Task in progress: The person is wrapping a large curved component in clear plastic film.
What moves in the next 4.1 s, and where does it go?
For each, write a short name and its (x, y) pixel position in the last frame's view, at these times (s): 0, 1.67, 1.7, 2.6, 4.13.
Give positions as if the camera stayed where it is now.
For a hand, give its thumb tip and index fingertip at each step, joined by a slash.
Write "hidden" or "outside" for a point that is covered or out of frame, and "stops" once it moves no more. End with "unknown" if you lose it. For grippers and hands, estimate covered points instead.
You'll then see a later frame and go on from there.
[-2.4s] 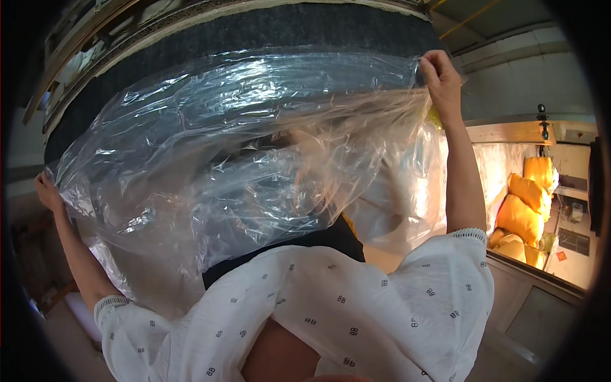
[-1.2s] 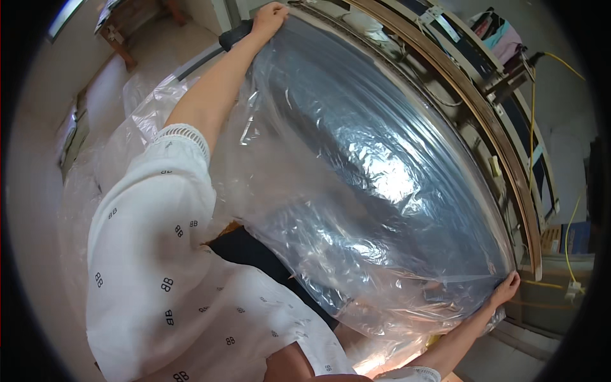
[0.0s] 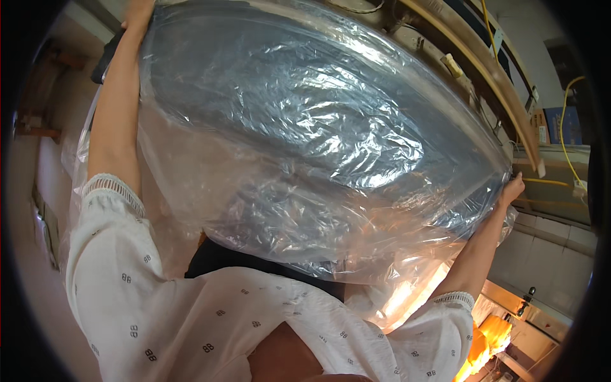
large clear plastic sheet: (310, 153) (310, 180) (309, 180) (321, 171) (313, 141)
left hand: outside (68, 78)/(72, 67) (64, 82)/(68, 72) (53, 100)/(57, 92) outside
right hand: (519, 171)/(511, 178) (446, 199)/(455, 180) (446, 198)/(455, 179) (511, 142)/(506, 137) (517, 166)/(513, 164)

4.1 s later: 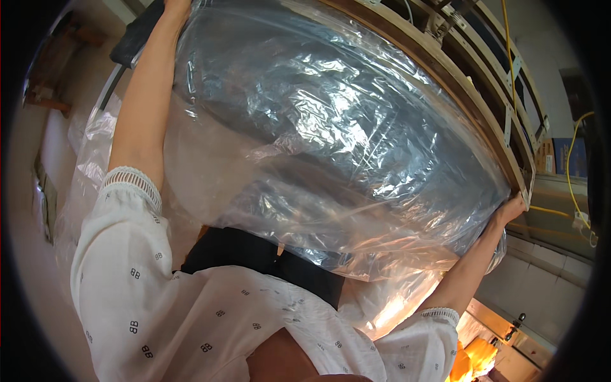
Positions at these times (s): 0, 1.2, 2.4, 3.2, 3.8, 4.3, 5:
large clear plastic sheet: (325, 148) (348, 182) (311, 151) (358, 194) (365, 172) (358, 198) (336, 148)
left hand: outside (430, 133)/(429, 116) (256, 2)/(250, 2) (256, 3)/outside (259, 10)/(254, 8) (141, 97)/(140, 94) outside
right hand: (521, 191)/(517, 188) (508, 222)/(501, 218) (412, 271)/(411, 268) (444, 298)/(437, 289) (490, 210)/(488, 206) (475, 177)/(481, 174) (498, 156)/(497, 156)

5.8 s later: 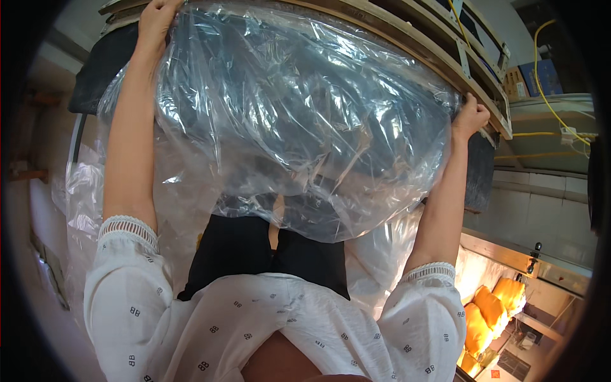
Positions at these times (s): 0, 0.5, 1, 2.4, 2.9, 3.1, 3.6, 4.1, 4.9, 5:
large clear plastic sheet: (301, 119) (305, 118) (323, 185) (329, 322) (356, 174) (344, 170) (329, 160) (323, 161) (286, 137) (285, 129)
left hand: outside/(176, 5) (140, 11)/(145, 12) (221, 58)/(231, 23) unknown
right hand: (467, 93)/(473, 105) (455, 117)/(455, 120) (444, 211)/(435, 203) (520, 266)/(523, 251) (508, 199)/(512, 190) (494, 191)/(498, 181) (490, 183)/(499, 183) (494, 164)/(492, 163) (278, 163)/(290, 147) (276, 160)/(285, 144)

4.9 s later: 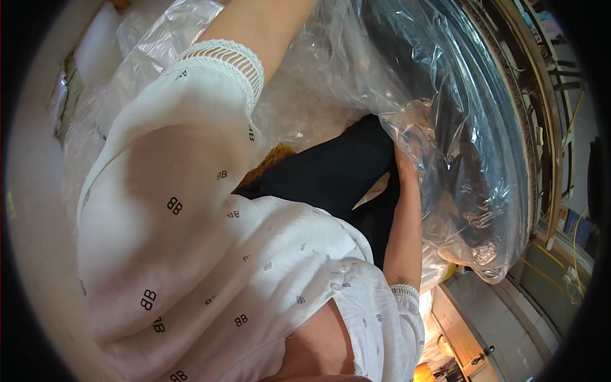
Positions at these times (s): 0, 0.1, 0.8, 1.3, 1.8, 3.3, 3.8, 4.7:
large clear plastic sheet: (430, 124) (436, 119) (434, 102) (481, 191) (452, 166) (436, 170) (458, 155) (436, 115)
right hand: (395, 136)/(407, 132) (397, 133)/(407, 126) (467, 218)/(484, 213) (511, 339)/(514, 337) (505, 278)/(504, 272) (502, 235)/(504, 238) (549, 248)/(549, 242) (532, 221)/(529, 227)

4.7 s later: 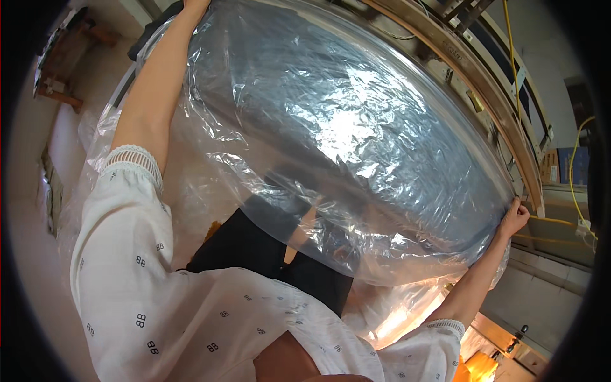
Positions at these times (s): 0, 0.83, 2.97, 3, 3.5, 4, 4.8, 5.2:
large clear plastic sheet: (339, 148) (352, 161) (378, 189) (377, 182) (373, 145) (364, 150) (321, 179) (263, 212)
left hand: outside outside (157, 67)/(165, 63) (159, 49)/(169, 44) outside outside (191, 64)/(192, 57) (307, 193)/(309, 190)
right hand: (517, 198)/(517, 204) (486, 223)/(492, 222) (519, 189)/(517, 184) (519, 187)/(518, 184) (508, 180)/(507, 182) (515, 187)/(512, 197) (475, 222)/(480, 215) (425, 234)/(425, 206)

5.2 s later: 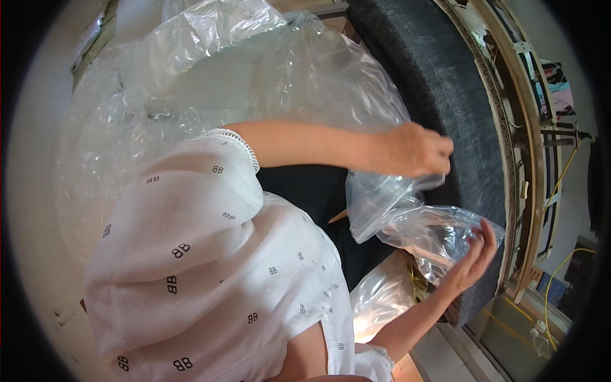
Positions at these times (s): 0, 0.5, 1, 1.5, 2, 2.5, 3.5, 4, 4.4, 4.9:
large clear plastic sheet: (382, 162) (363, 161) (348, 153) (350, 129) (350, 149) (342, 150) (369, 178) (360, 169) (371, 170) (473, 201)
left hand: (436, 171)/(437, 169) (358, 246)/(362, 241) (323, 60)/(324, 58) (303, 28)/(304, 34) (294, 110)/(295, 126) (321, 121)/(317, 124) (260, 106)/(264, 99) (223, 48)/(231, 40) outside outside
right hand: (480, 243)/(487, 226) (362, 190)/(362, 181) (373, 213)/(373, 211) (405, 221)/(407, 218) (307, 161)/(299, 156) (330, 169)/(335, 169) (389, 244)/(406, 241) (389, 227)/(402, 221) (442, 266)/(443, 264) (508, 330)/(516, 321)

